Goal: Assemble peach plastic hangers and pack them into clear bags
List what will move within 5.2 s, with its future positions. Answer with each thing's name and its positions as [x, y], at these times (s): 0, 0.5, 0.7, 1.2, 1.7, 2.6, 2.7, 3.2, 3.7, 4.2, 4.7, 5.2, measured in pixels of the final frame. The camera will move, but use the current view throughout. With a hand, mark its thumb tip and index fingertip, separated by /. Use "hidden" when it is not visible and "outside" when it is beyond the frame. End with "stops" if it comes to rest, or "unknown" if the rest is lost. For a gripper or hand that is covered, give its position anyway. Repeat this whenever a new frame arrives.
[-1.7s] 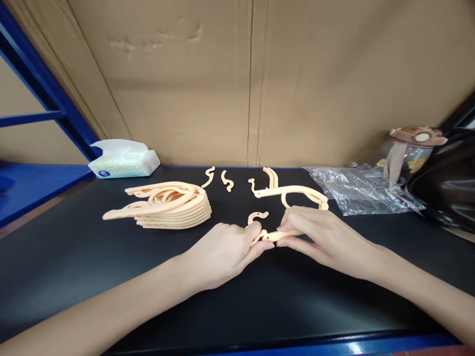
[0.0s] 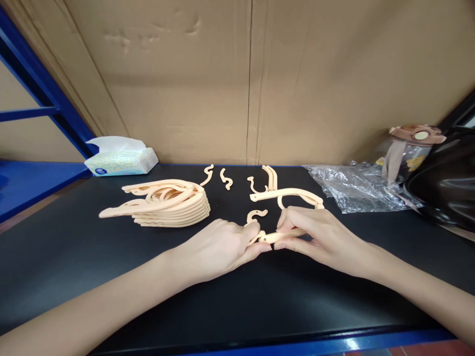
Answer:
peach folding hanger body: [303, 200] [300, 207] [300, 203] [296, 201] [295, 205] [295, 209] [294, 209] [279, 221] [276, 222] [267, 234] [254, 244] [253, 244]
peach notched hanger end piece: [258, 236] [257, 236] [256, 236] [254, 235] [267, 205] [267, 234] [261, 236] [255, 219] [250, 215] stops
peach notched hanger end piece: [255, 213] [255, 213] [255, 213] [255, 213] [255, 213] [255, 213] [255, 213] [255, 213] [255, 213] [255, 213] [255, 213] [269, 225]
left hand: [270, 243]/[252, 246] [267, 246]/[245, 241] [267, 249]/[248, 243] [261, 236]/[248, 239] [252, 232]/[266, 234] [264, 252]/[272, 237] [261, 248]/[269, 231] [252, 223]/[264, 214] [256, 216]/[247, 194] [252, 226]/[246, 212] [241, 226]/[244, 214] [239, 225]/[246, 216]
right hand: [278, 242]/[286, 243] [277, 243]/[286, 245] [276, 243]/[286, 245] [292, 198]/[291, 200] [298, 191]/[287, 192] [302, 198]/[294, 201] [301, 199]/[294, 203] [292, 218]/[281, 222] [279, 225]/[277, 226] [272, 240]/[271, 234] [273, 239]/[278, 242] [277, 220]/[287, 225]

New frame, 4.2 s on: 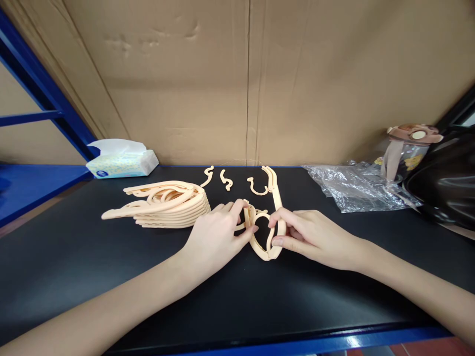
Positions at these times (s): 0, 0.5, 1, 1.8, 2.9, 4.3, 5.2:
peach folding hanger body: [268, 233] [255, 243] [254, 243] [246, 236] [252, 224] [258, 221] [259, 221]
peach notched hanger end piece: [249, 216] [247, 215] [250, 215] [254, 210] [256, 202] stops
peach notched hanger end piece: [261, 213] [261, 213] [270, 224] [296, 224] [289, 209] [287, 215] [282, 218]
left hand: [253, 226]/[247, 212] [242, 226]/[245, 214] [240, 225]/[247, 216] [237, 220]/[240, 223] [266, 234]/[259, 240] [265, 231]/[262, 235] [265, 233]/[261, 236]
right hand: [272, 239]/[271, 233] [273, 238]/[279, 241] [278, 219]/[287, 224] [298, 236]/[306, 238] [293, 215]/[300, 218] [279, 220]/[292, 231] [277, 219]/[297, 230]

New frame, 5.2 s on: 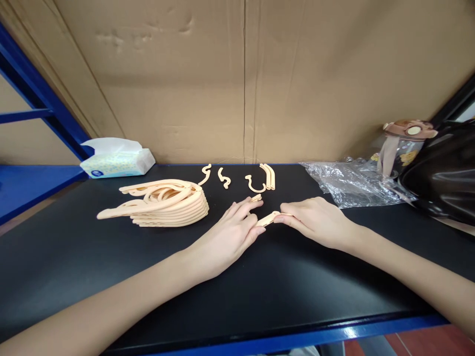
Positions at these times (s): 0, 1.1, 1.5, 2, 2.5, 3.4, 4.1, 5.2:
peach folding hanger body: [257, 219] [256, 224] [251, 224] [245, 228] [246, 232] [274, 233] [275, 239] [193, 190]
peach notched hanger end piece: [256, 199] [259, 202] [253, 199] [241, 194] [234, 194] hidden hidden hidden
peach notched hanger end piece: [279, 215] [279, 223] [284, 217] [271, 217] [265, 236] [258, 225] [251, 242] hidden
left hand: [263, 230]/[259, 234] [262, 235]/[260, 239] [264, 233]/[257, 230] [269, 254]/[253, 213] [271, 262]/[249, 207] [253, 231]/[266, 222] [268, 259]/[268, 215] [196, 213]/[201, 174]
right hand: [275, 216]/[294, 226] [277, 224]/[293, 226] [280, 221]/[290, 226] [289, 227]/[282, 241] [277, 250]/[266, 245] [282, 213]/[277, 214] [276, 216]/[273, 216] [280, 214]/[278, 223]

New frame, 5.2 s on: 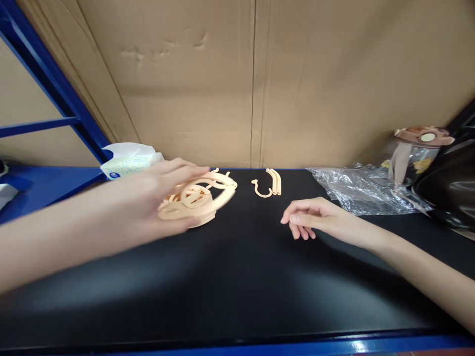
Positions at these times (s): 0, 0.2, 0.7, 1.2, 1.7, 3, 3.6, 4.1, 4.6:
peach folding hanger body: [204, 194] [169, 193] [166, 195] [173, 190] stops
peach hanger hook: [260, 193] [260, 193] [260, 193] [260, 193] [260, 193] [274, 223] [265, 222] [264, 197] [284, 226]
peach curved hanger arm: [274, 180] [274, 180] [274, 180] [274, 180] [274, 180] [284, 207] [272, 227] stops
peach curved hanger arm: [278, 180] [278, 180] [278, 180] [278, 180] [278, 180] [290, 204] [288, 229] stops
peach notched hanger end piece: [215, 173] [215, 173] [215, 173] [215, 173] [215, 173] [255, 199] [247, 199] [240, 198] [240, 198]
peach notched hanger end piece: [229, 177] [229, 177] [229, 177] [229, 177] hidden [268, 207] [259, 203] [252, 206] [242, 211]
left hand: [207, 216]/[211, 178] [174, 207]/[181, 179] [176, 189]/[173, 176] [198, 182]/[189, 167] [242, 209]/[245, 183] [279, 242]/[268, 215] [261, 219]/[261, 221] [271, 222]/[272, 228] [275, 230]/[285, 226]
right hand: [287, 219]/[284, 228] [284, 226]/[282, 234] [283, 232]/[282, 240] [283, 234]/[283, 241] [284, 220]/[279, 218] [293, 207]/[281, 205] [288, 212]/[283, 213] [286, 213]/[271, 197] [288, 211]/[291, 214]

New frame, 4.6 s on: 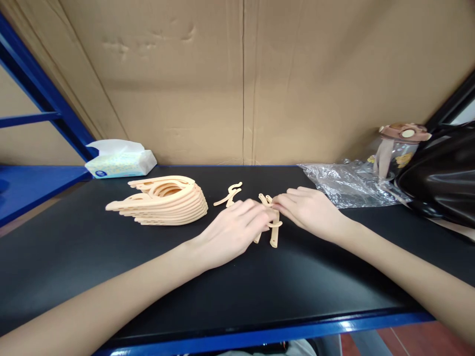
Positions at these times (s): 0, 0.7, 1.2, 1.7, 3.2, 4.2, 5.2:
peach hanger hook: [273, 220] [279, 187] [276, 192] [278, 189] [278, 191] [280, 195] [281, 196]
peach curved hanger arm: [260, 223] [249, 225] [256, 220] [260, 223] [259, 225] [255, 223] [254, 226]
left hand: [264, 224]/[274, 219] [258, 231]/[245, 232] [262, 224]/[258, 230] [264, 226]/[255, 236] [263, 228]/[260, 232] [263, 225]/[270, 205] [262, 227]/[266, 216]
right hand: [276, 205]/[280, 208] [279, 190]/[281, 199] [274, 201]/[278, 210] [277, 200]/[275, 191] [272, 202]/[281, 198] [275, 202]/[270, 185] [273, 212]/[271, 184]

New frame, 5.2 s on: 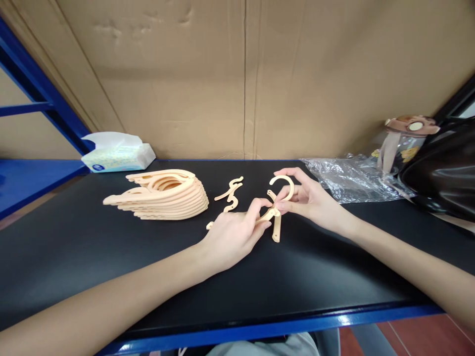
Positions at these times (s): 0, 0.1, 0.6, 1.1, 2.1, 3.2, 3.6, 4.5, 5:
peach hanger hook: [285, 189] [284, 189] [284, 191] [276, 203] [253, 191] [253, 191] [258, 192] stops
peach curved hanger arm: [257, 221] [257, 221] [257, 222] [250, 242] [231, 245] [230, 239] [229, 239] [229, 245] [241, 234]
peach curved hanger arm: [277, 221] [277, 221] [277, 221] [277, 221] [278, 201] [276, 213] [275, 215] [270, 220] [271, 222]
left hand: [265, 222]/[269, 210] [264, 221]/[268, 208] [264, 222]/[267, 216] [274, 232]/[271, 230] [263, 211]/[263, 208] [261, 201]/[264, 206] [263, 205]/[264, 210] [266, 213]/[262, 219] [263, 211]/[266, 224]
right hand: [277, 205]/[275, 177] [277, 206]/[274, 177] [275, 209]/[273, 181] [273, 216]/[261, 187] [285, 204]/[275, 197] [271, 216]/[287, 225] [270, 219]/[283, 226] [270, 226]/[270, 223] [271, 224]/[279, 229]

